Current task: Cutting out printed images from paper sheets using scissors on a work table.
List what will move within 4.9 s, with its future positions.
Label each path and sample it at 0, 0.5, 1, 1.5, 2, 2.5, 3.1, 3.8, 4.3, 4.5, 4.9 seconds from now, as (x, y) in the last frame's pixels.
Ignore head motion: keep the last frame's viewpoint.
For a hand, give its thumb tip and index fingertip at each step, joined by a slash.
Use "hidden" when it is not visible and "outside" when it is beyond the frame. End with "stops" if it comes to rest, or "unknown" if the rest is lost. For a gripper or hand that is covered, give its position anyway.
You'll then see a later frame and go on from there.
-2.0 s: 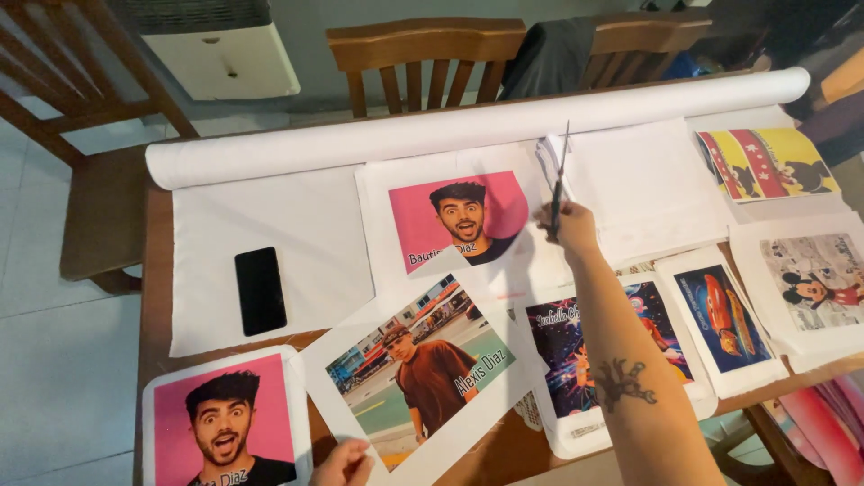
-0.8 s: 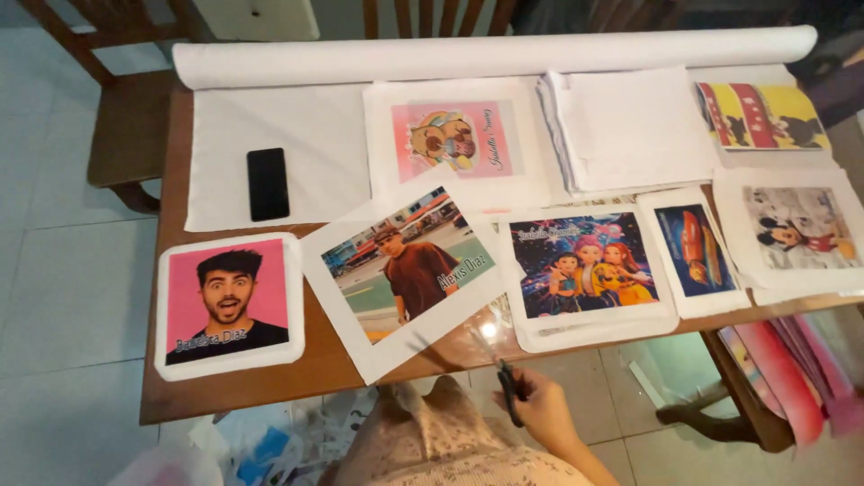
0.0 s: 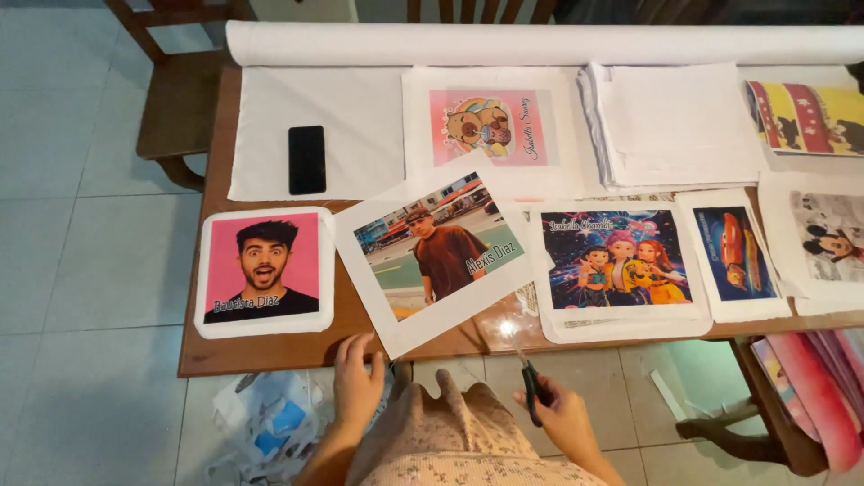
black-handled scissors: (527, 370) (512, 335) (484, 388) (436, 389) (431, 391) (439, 397) (428, 390) stops
left hand: (377, 353)/(372, 336) (422, 344)/(412, 313) (394, 338)/(394, 334) (402, 349)/(405, 353) (402, 352)/(405, 360) (389, 349)/(393, 356) (395, 353)/(396, 355) (398, 358)/(399, 360) stops
right hand: (516, 393)/(523, 390) (506, 362)/(516, 371) (484, 410)/(513, 430) (434, 413)/(466, 425) (425, 411)/(445, 432) (444, 428)/(460, 446) (427, 417)/(441, 426) (418, 414)/(434, 424) stops

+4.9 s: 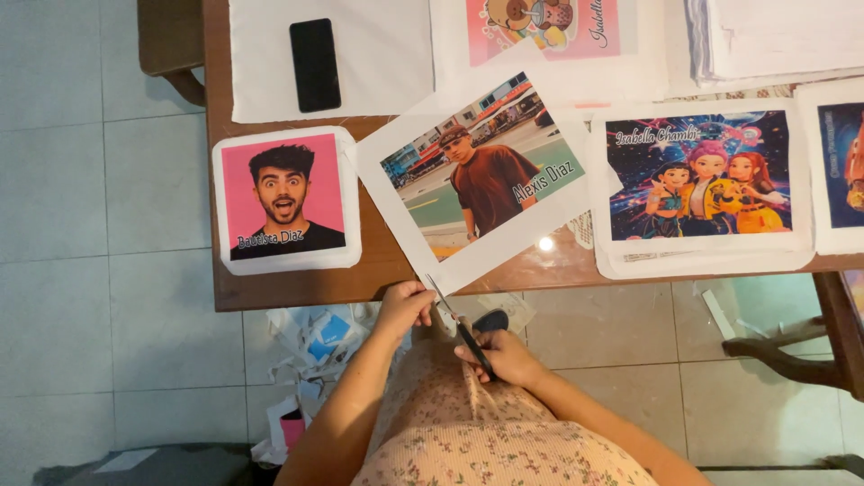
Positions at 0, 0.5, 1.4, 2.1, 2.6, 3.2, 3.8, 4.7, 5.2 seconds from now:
black-handled scissors: (460, 327) (454, 317) (447, 304) (436, 293) (431, 284) (424, 278) (412, 266) (400, 253) (390, 244)
left hand: (435, 295)/(434, 297) (436, 299)/(435, 304) (440, 304)/(440, 308) (444, 309)/(441, 312) (441, 315)/(430, 318) (437, 314)/(431, 318) (437, 318)/(443, 316) (443, 314)/(431, 323) (442, 318)/(434, 320)
right hand: (453, 354)/(470, 364) (447, 346)/(467, 354) (439, 331)/(462, 341) (430, 322)/(454, 333) (422, 310)/(441, 316) (418, 302)/(444, 311) (404, 289)/(430, 308) (394, 276)/(423, 282) (380, 264)/(412, 282)

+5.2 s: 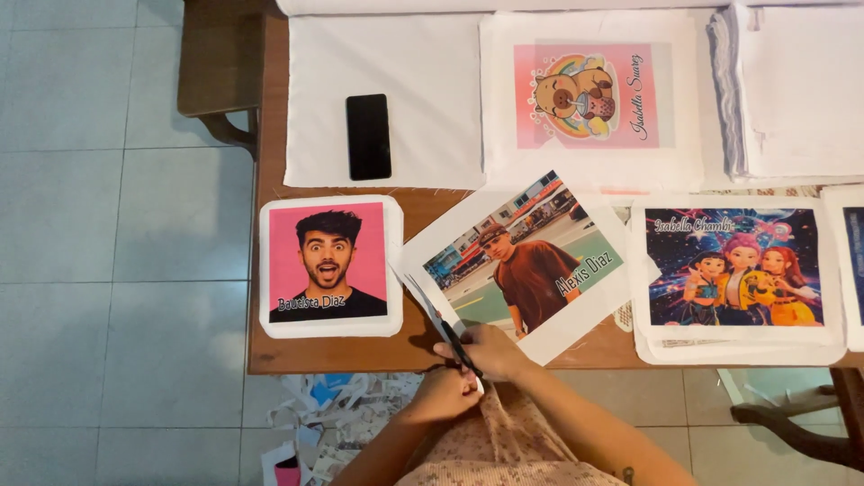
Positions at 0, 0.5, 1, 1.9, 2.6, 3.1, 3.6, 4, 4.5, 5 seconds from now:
black-handled scissors: (443, 324) (433, 313) (426, 303) (413, 286) (428, 287) (590, 253) (566, 276) (565, 295) (585, 349) (614, 348)
"Alexis Diaz" street photo print: (522, 262) (521, 262) (520, 261) (517, 259) (516, 263) (514, 270) (516, 302) (519, 303) (539, 224) (537, 233)
left hand: (478, 392)/(469, 393) (472, 394)/(461, 400) (472, 393)/(459, 400) (476, 397)/(461, 407) (431, 420)/(430, 422) (430, 342)/(429, 325) (431, 284)/(420, 263) (451, 241)/(455, 237) (563, 242)/(567, 207) (525, 317)/(518, 276)
right hand: (433, 346)/(463, 365) (423, 339)/(451, 357) (413, 325)/(438, 342) (402, 309)/(430, 331) (423, 314)/(444, 313) (602, 284)/(605, 266) (576, 312)/(590, 292) (577, 332)/(595, 311) (566, 370)/(577, 374) (599, 357)/(592, 378)

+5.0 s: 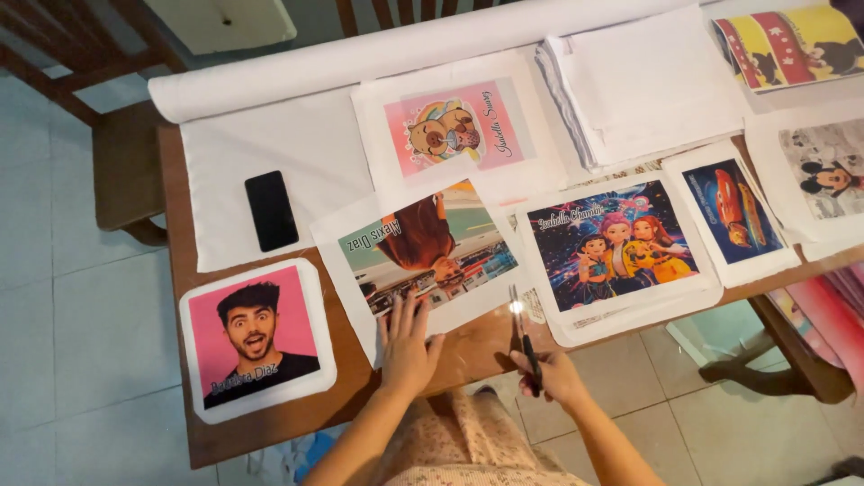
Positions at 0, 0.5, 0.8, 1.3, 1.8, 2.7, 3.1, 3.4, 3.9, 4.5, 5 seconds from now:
black-handled scissors: (524, 340) (478, 415) (430, 416) (404, 397) (400, 399) (398, 389) (397, 387) (397, 385) (391, 381) (384, 373) (377, 365)
left hand: (441, 333)/(426, 298) (385, 354)/(381, 352) (375, 354)/(383, 357) (381, 358)/(385, 364) (380, 359)/(382, 369) (387, 367)/(387, 372) (387, 371)/(386, 379) (388, 375)/(388, 382) (390, 380)/(391, 385) (390, 384)/(395, 384) (390, 386)/(391, 393)
right hand: (512, 352)/(514, 373) (474, 441)/(498, 457) (425, 440)/(447, 456) (394, 418)/(411, 433) (386, 419)/(408, 439) (381, 412)/(404, 435) (384, 410)/(405, 431) (385, 409)/(405, 427) (390, 407)/(401, 422) (388, 406)/(393, 415) (383, 397)/(386, 416)

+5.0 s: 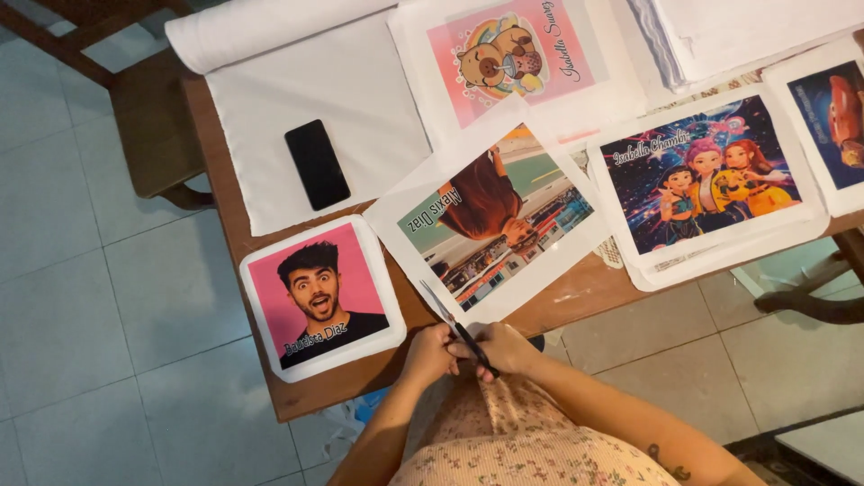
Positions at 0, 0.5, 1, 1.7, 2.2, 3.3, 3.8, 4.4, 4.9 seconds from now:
black-handled scissors: (454, 325) (447, 317) (439, 307) (427, 297) (420, 289) (400, 266) (395, 259) (382, 251) (387, 236)
"Alexis Diaz" street photo print: (495, 216) (494, 216) (492, 215) (490, 215) (487, 214) (483, 215) (481, 216) (477, 217) (477, 224)
left hand: (461, 342)/(462, 349) (452, 352)/(459, 350) (458, 344)/(462, 360) (466, 342)/(456, 356) (464, 345)/(449, 357) (464, 345)/(438, 351) (462, 347)/(440, 353) (463, 349)/(439, 355) (458, 370)/(438, 383)
right hand: (465, 357)/(469, 376) (460, 348)/(463, 362) (440, 335)/(458, 346) (424, 320)/(449, 330) (411, 311)/(452, 321) (389, 287)/(421, 307) (384, 280)/(416, 294) (370, 269)/(404, 284) (379, 257)/(410, 270)

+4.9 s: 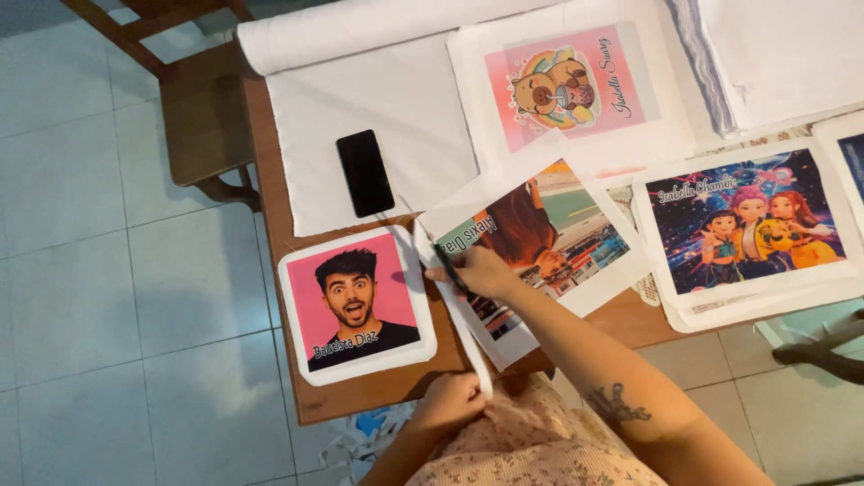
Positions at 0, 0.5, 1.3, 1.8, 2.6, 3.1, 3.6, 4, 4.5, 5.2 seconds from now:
black-handled scissors: (437, 251) (595, 254) (557, 259) (591, 203) (598, 152) (611, 267) (601, 404) (554, 399) stops
"Alexis Diaz" street photo print: (529, 248) (531, 255) (547, 283) (550, 292) (554, 257) (548, 238) (553, 245) stops
right hand: (429, 271)/(456, 288) (581, 278)/(594, 273) (585, 275)/(590, 253) (605, 231)/(619, 222) (615, 182)/(621, 171) (592, 291)/(606, 293) (602, 427)/(631, 441) (549, 421)/(580, 437) (540, 419)/(568, 448) (538, 421)/(569, 451)

